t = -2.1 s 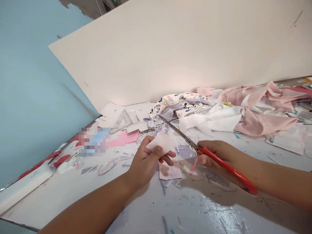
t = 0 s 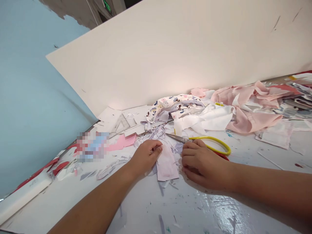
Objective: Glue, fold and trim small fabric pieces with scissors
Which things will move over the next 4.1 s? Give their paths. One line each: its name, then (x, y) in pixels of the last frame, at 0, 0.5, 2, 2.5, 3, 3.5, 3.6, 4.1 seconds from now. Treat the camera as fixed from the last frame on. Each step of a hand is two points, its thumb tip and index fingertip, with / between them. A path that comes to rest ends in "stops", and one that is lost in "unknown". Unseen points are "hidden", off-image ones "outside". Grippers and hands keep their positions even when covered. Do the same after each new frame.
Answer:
red and yellow scissors: (201, 144) (201, 144) (201, 144) (201, 148) (202, 148) (194, 147) (193, 142) (196, 152)
pale pink fabric rectangle: (166, 161) (167, 165) (174, 149) (165, 144) (160, 143) (148, 135) (145, 134) (147, 136)
pale pink fabric rectangle: (168, 174) (168, 174) (174, 151) (166, 146) (161, 145) stops
left hand: (161, 147)/(164, 151) (162, 152)/(166, 150) (165, 148)/(159, 142) (157, 143)/(155, 142) (149, 140)/(148, 140) (142, 133)/(140, 135) (143, 133)/(141, 134) (143, 135)/(142, 136)
right hand: (185, 169)/(189, 174) (182, 168)/(180, 168) (184, 143)/(185, 144) (192, 142)/(189, 139) (202, 148)/(208, 146) (197, 157)/(201, 147) (190, 155)/(199, 143) (188, 163)/(198, 151)

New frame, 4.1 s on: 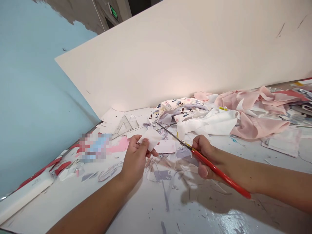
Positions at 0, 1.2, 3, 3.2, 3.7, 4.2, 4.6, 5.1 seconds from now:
red and yellow scissors: (201, 157) (198, 163) (198, 166) (197, 167) (198, 166) stops
pale pink fabric rectangle: (151, 138) (153, 142) (152, 143) (152, 145) (153, 145) (157, 146) (159, 148) (160, 148)
left hand: (147, 137)/(146, 139) (150, 141)/(147, 144) (148, 141)/(147, 145) (149, 140)/(146, 145) (149, 143)/(147, 146) (153, 145)/(149, 147) (155, 147)/(151, 151) (156, 148)/(152, 152)
right hand: (193, 168)/(203, 156) (200, 175)/(204, 164) (191, 175)/(196, 163) (193, 179)/(198, 164) (191, 177)/(197, 163) (191, 170)/(199, 161) (191, 171)/(199, 165) (193, 166)/(204, 166)

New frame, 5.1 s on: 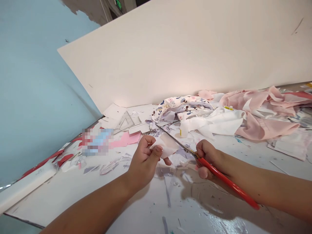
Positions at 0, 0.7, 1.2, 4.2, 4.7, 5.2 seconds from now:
red and yellow scissors: (205, 163) (204, 157) (202, 148) hidden (206, 158) (206, 151)
pale pink fabric rectangle: (165, 145) (166, 143) (164, 142) (167, 144) (158, 136) (184, 173)
left hand: (161, 145)/(156, 148) (160, 144)/(157, 147) (155, 139)/(152, 141) (164, 144)/(166, 146) (157, 141)/(157, 140) (178, 170)/(179, 160)
right hand: (198, 165)/(209, 165) (194, 160)/(207, 160) (199, 150)/(204, 148) unknown

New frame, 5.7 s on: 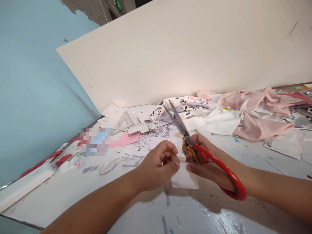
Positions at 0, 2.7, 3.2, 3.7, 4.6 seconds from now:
red and yellow scissors: (201, 151) hidden hidden (197, 161) (197, 162)
pale pink fabric rectangle: (184, 175) (158, 138) (157, 137) (157, 137) (155, 136)
left hand: (178, 162)/(175, 155) (159, 138)/(156, 140) (158, 138)/(155, 138) (157, 137)/(155, 140) (155, 135)/(153, 140)

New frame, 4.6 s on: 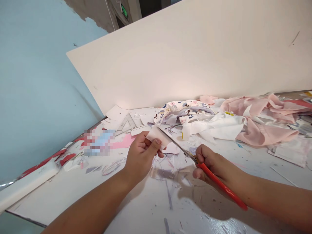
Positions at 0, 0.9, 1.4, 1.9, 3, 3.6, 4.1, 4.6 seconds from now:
red and yellow scissors: (201, 165) (203, 169) hidden hidden (204, 166) (203, 162) (200, 172) (200, 174)
pale pink fabric rectangle: (159, 138) (158, 140) (159, 141) (167, 146) (169, 148) (168, 147) (148, 132) (164, 144)
left hand: (159, 137)/(157, 142) (160, 140)/(158, 143) (155, 138)/(155, 142) (166, 143)/(164, 150) (166, 144)/(167, 151) (165, 143)/(167, 149) (145, 133)/(145, 137) (158, 144)/(158, 144)
right hand: (191, 172)/(205, 166) (197, 176)/(199, 162) unknown

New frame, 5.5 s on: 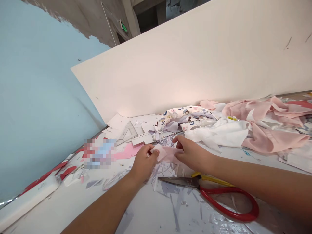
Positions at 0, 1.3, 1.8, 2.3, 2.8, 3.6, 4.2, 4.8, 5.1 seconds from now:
pale pink fabric rectangle: (161, 153) (181, 164) (182, 164) (181, 163) (181, 164) (175, 158) (185, 161) stops
pale pink fabric rectangle: (171, 155) (181, 157) (181, 158) (182, 160) (182, 161) (177, 156) (185, 160) (187, 163) (187, 163)
left hand: (158, 150)/(156, 153) (169, 157)/(163, 161) (170, 156)/(165, 161) (169, 156)/(164, 159) (170, 156)/(164, 153) (163, 153)/(160, 152) (173, 159)/(169, 158) (172, 158)/(172, 159) (173, 159)/(174, 160)
right hand: (178, 153)/(174, 146) (187, 158)/(194, 160) (187, 156)/(194, 160) (188, 156)/(194, 160) (189, 156)/(194, 159) (197, 143)/(195, 150) (185, 159)/(190, 150) (185, 161)/(192, 152) (186, 157)/(192, 153)

